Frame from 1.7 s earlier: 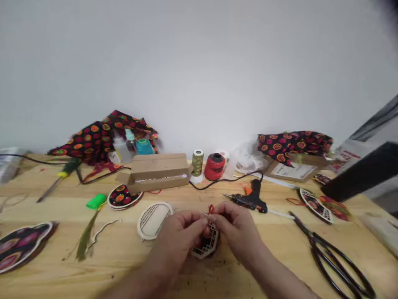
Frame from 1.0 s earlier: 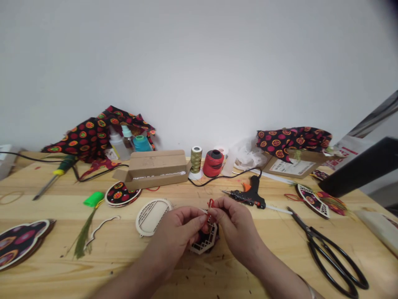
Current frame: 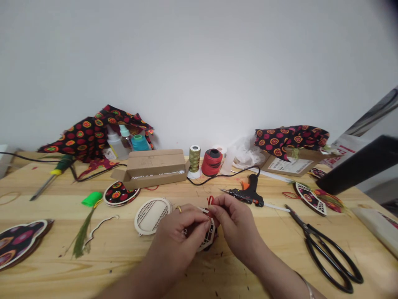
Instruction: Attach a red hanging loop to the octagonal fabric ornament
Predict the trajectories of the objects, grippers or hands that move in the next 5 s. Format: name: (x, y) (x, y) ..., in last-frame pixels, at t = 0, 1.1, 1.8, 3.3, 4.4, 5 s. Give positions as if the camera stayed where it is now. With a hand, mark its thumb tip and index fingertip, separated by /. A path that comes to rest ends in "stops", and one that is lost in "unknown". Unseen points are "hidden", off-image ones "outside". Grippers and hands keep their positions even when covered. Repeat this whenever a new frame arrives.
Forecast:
red cord loop: (210, 203) (209, 202) (208, 204) (205, 206) (202, 205) (202, 206)
left hand: (209, 222)/(214, 229) (206, 228)/(213, 223) (211, 216)/(216, 210) (207, 215)/(210, 222) (204, 208)/(203, 214) (204, 211)/(201, 216)
right hand: (211, 206)/(211, 213) (212, 205)/(212, 212) (210, 209)/(210, 219) (208, 206)/(207, 220) (207, 224)/(202, 226) (204, 235)/(201, 240)

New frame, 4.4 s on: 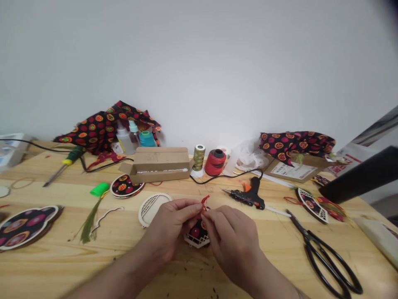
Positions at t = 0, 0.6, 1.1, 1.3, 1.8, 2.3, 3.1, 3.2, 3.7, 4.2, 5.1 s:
red cord loop: (205, 203) (204, 203) (205, 201) (204, 201) (204, 201) (205, 202) (213, 210) (215, 208) (213, 213) (207, 203) (204, 203)
left hand: (207, 206)/(205, 211) (207, 208)/(203, 213) (205, 205)/(204, 210) (203, 204)/(204, 208) (203, 204)/(202, 208) (206, 207)/(202, 213) (210, 215)/(203, 223) (211, 216)/(202, 226) (216, 222)/(209, 231) (210, 209)/(211, 217) (210, 211)/(210, 218)
right hand: (209, 221)/(204, 222) (205, 231)/(202, 236) (225, 191)/(218, 198) (214, 201)/(214, 208) (211, 212)/(209, 218) (208, 229)/(203, 229) (215, 203)/(216, 212) (217, 200)/(220, 210) (215, 200)/(215, 211) (206, 204)/(205, 210) (209, 209)/(206, 211)

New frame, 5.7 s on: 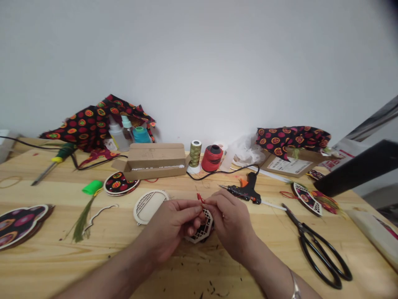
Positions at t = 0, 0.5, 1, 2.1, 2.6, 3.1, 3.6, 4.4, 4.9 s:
left hand: (207, 209)/(210, 213) (206, 208)/(208, 214) (206, 206)/(208, 212) (201, 214)/(210, 211) (201, 206)/(204, 199) (206, 209)/(209, 214) (206, 209)/(207, 214) (206, 209)/(207, 216) (207, 210)/(208, 217)
right hand: (210, 202)/(204, 210) (210, 202)/(207, 206) (210, 201)/(207, 207) (207, 201)/(208, 202) (209, 203)/(205, 206) (208, 205)/(202, 207) (204, 205)/(206, 206) stops

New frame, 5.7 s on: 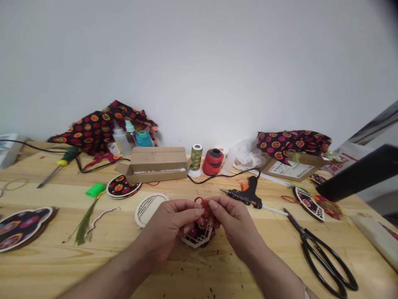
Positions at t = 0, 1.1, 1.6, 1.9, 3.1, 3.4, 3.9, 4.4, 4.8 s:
left hand: (205, 210)/(205, 219) (202, 205)/(202, 209) (201, 206)/(202, 211) (203, 208)/(203, 212) (203, 206)/(201, 210) (202, 206)/(197, 213) (201, 205)/(197, 209) (204, 208)/(205, 214) (206, 210)/(206, 219)
right hand: (207, 202)/(201, 207) (206, 228)/(196, 222) (210, 198)/(208, 206) (202, 208)/(201, 217) (206, 214)/(202, 217) (205, 222)/(199, 217) (203, 228)/(193, 218) (198, 216)/(203, 207) (210, 196)/(204, 213)

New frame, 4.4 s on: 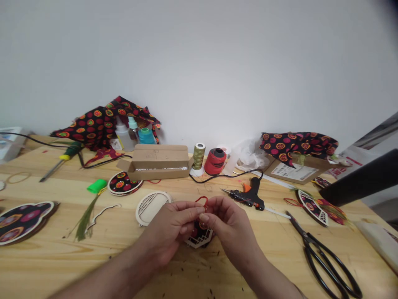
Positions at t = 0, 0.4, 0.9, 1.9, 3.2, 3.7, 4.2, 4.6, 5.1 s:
left hand: (206, 209)/(206, 214) (208, 210)/(208, 219) (208, 213)/(208, 224) (207, 211)/(207, 219) (206, 218)/(211, 221) (203, 218)/(211, 218) (203, 219)/(211, 219) (203, 221)/(210, 220) (200, 219)/(207, 214)
right hand: (200, 216)/(205, 207) (212, 196)/(206, 213) (205, 209)/(204, 209) (204, 210)/(202, 208) (213, 205)/(209, 208) (210, 207)/(209, 208) stops

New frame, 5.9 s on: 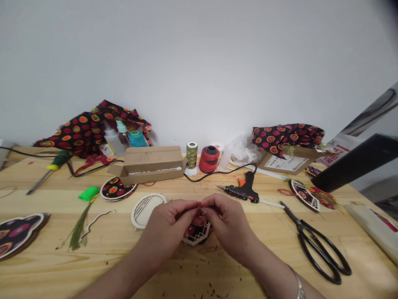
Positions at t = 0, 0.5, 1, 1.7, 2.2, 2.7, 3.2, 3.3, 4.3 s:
left hand: (199, 211)/(207, 208) (201, 208)/(198, 208) (200, 213)/(205, 222) (201, 211)/(206, 212) (203, 211)/(203, 216) (203, 209)/(203, 220) (203, 207)/(204, 215) (202, 206)/(203, 214) (202, 208)/(203, 212)

